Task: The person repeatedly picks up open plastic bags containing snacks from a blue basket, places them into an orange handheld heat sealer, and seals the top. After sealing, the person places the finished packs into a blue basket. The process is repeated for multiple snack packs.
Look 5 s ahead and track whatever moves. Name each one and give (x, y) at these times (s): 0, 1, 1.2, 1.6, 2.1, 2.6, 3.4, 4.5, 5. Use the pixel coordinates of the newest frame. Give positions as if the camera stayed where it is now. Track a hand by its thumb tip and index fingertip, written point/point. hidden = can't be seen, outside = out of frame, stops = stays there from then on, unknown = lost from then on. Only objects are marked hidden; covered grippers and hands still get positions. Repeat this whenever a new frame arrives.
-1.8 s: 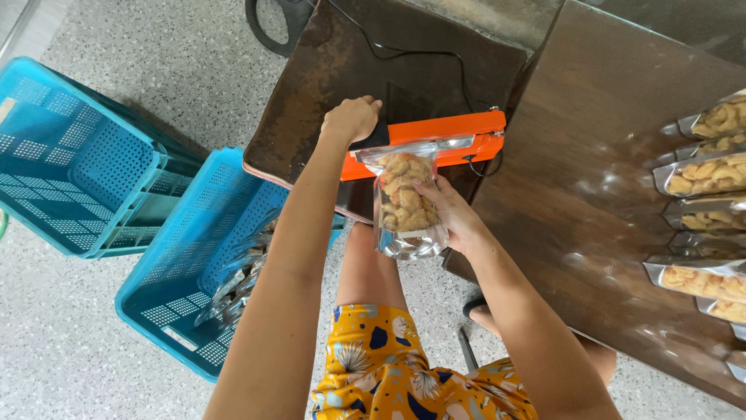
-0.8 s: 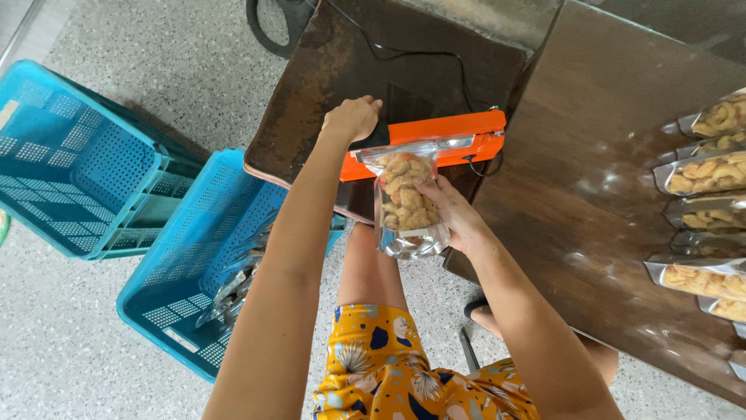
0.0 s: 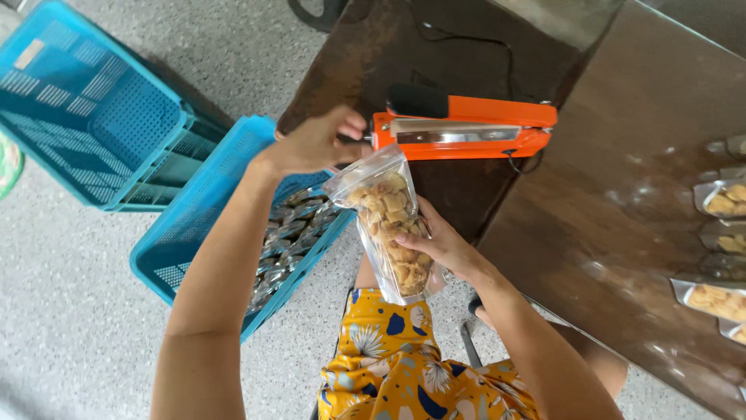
clear snack pouch: (390, 228) (282, 174) (300, 178) (301, 182) hidden hidden hidden hidden hidden
clear snack pouch: (715, 300) (715, 300) (715, 300) (715, 300) (715, 300) (715, 300) (622, 257) (447, 192) (450, 188)
left hand: (366, 154)/(358, 128) (269, 156)/(271, 154) (287, 168)/(291, 156) (293, 170)/(287, 149) (370, 169)/(369, 161) outside (687, 211)/(673, 212) (439, 50)/(417, 64) (435, 59)/(417, 72)
right hand: (398, 239)/(399, 196) (295, 155)/(289, 140) (304, 156)/(300, 145) (310, 159)/(305, 150) (455, 185)/(455, 170) outside (694, 312)/(693, 252) (480, 170)/(464, 165) (482, 165)/(467, 159)

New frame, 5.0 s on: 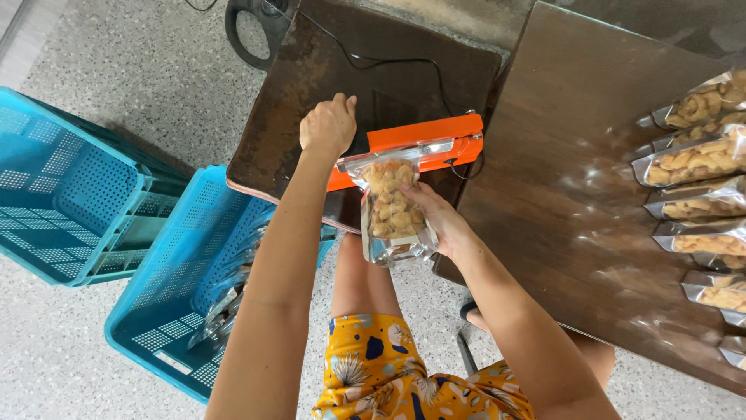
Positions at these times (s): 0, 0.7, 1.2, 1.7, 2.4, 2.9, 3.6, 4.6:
orange heat sealer: (406, 148) (404, 148) (403, 148) (404, 148) (402, 142) (373, 143) stops
clear snack pouch: (394, 207) (393, 210) (394, 208) (395, 209) (385, 215) (362, 262) (137, 249) (193, 295)
left hand: (353, 99)/(342, 111) (348, 101)/(343, 111) (350, 103)/(348, 110) (353, 104)/(350, 113) (352, 89)/(345, 93) (312, 178)/(309, 158) (71, 270)/(65, 260) (186, 293)/(176, 290)
right hand: (405, 187)/(396, 182) (401, 190)/(397, 184) (401, 191)/(395, 186) (401, 189)/(394, 186) (391, 207)/(390, 192) (359, 273)/(362, 240) (179, 246)/(168, 212) (242, 239)/(240, 229)

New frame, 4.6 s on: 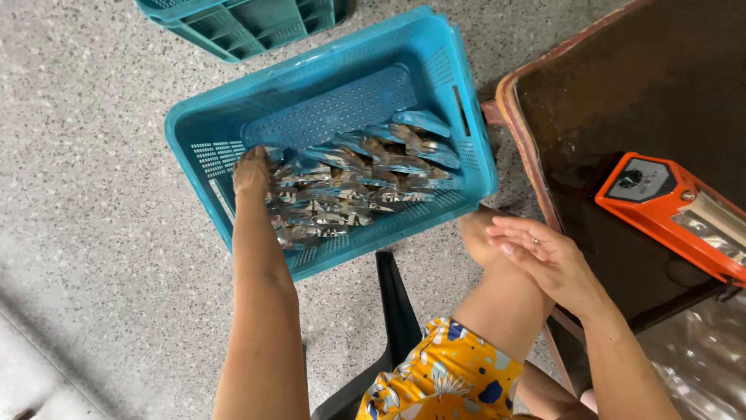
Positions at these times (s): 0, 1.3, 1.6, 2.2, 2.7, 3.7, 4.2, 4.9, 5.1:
orange heat sealer: (688, 219) (688, 219) (688, 219) (688, 219) (728, 261) (715, 254) (709, 254) (700, 250) (699, 251)
clear snack pouch: outside outside outside (649, 371) (613, 301) (614, 290) stops
left hand: (274, 162)/(263, 149) outside outside outside outside outside outside outside outside
right hand: (506, 248)/(497, 222) outside outside outside outside outside outside stops

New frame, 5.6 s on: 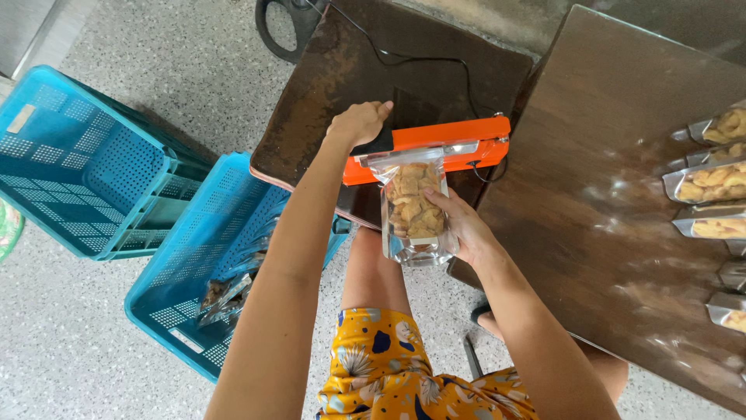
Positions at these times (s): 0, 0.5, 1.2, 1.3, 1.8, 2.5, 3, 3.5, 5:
clear snack pouch: (414, 205) (401, 236) (243, 254) (198, 247) (192, 249) (206, 262) hidden hidden hidden
clear snack pouch: (713, 225) (713, 225) (713, 225) (713, 225) (713, 225) (713, 225) (713, 225) (713, 225) (457, 254)
left hand: (389, 102)/(383, 109) (389, 86)/(389, 72) (204, 237)/(204, 229) (158, 245)/(155, 239) (178, 250)/(178, 249) (207, 265)/(200, 254) (276, 217)/(279, 212) outside (401, 72)/(395, 61)
right hand: (430, 191)/(422, 184) (410, 244)/(416, 214) (298, 269)/(304, 226) (308, 253)/(311, 214) (347, 235)/(350, 195) (338, 232)/(349, 195) (361, 228)/(367, 195) (677, 244)/(694, 230) (493, 258)/(477, 233)

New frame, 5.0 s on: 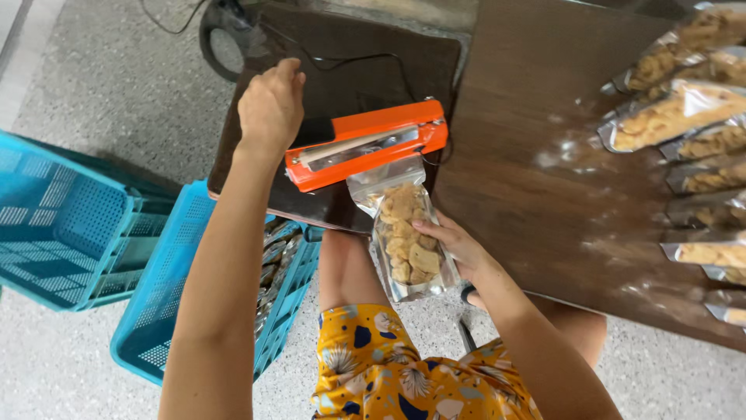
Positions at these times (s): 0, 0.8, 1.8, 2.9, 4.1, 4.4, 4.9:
orange heat sealer: (366, 142) (369, 135) (373, 135) (371, 134) (336, 132) stops
clear snack pouch: (404, 231) (339, 179) (344, 181) (341, 185) (165, 280) (59, 267) (164, 257)
left hand: (303, 77)/(297, 69) (302, 88)/(296, 99) (307, 94)/(306, 100) (308, 100)/(310, 104) (196, 239)/(195, 232) (94, 272)/(92, 263) (183, 260)/(180, 258)
right hand: (417, 224)/(408, 206) (363, 167)/(351, 172) (365, 169)/(358, 171) (367, 171)/(360, 174) (249, 283)/(246, 233) (282, 236)/(273, 196) (283, 237)/(288, 193)

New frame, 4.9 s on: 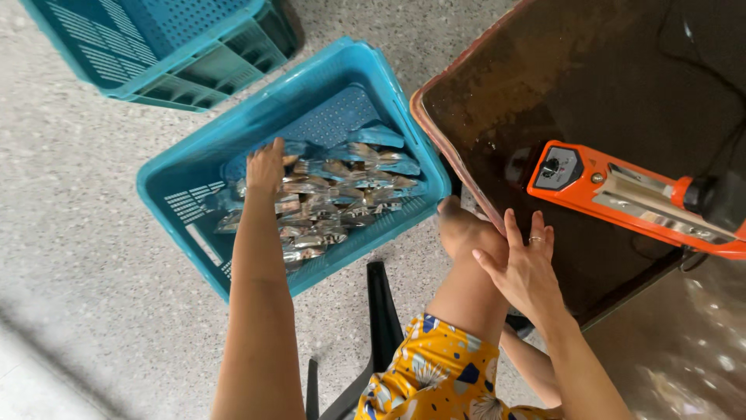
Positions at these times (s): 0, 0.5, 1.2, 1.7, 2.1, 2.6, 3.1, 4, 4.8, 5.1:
orange heat sealer: (643, 198) (643, 198) (643, 198) (643, 198) (643, 198) (643, 198) (670, 218) (660, 209) (649, 204) (653, 203)
left hand: (282, 154)/(280, 149) (284, 165)/(275, 151) (652, 316)/(633, 314) outside outside outside outside/(735, 142) (734, 146)/(683, 144) (707, 141)/(667, 135) (701, 143)/(660, 135)
right hand: (475, 257)/(512, 210) (469, 253)/(506, 203) (668, 318)/(712, 292) outside outside outside (745, 360)/(678, 325) outside/(683, 298) outside/(681, 297) outside/(672, 298)

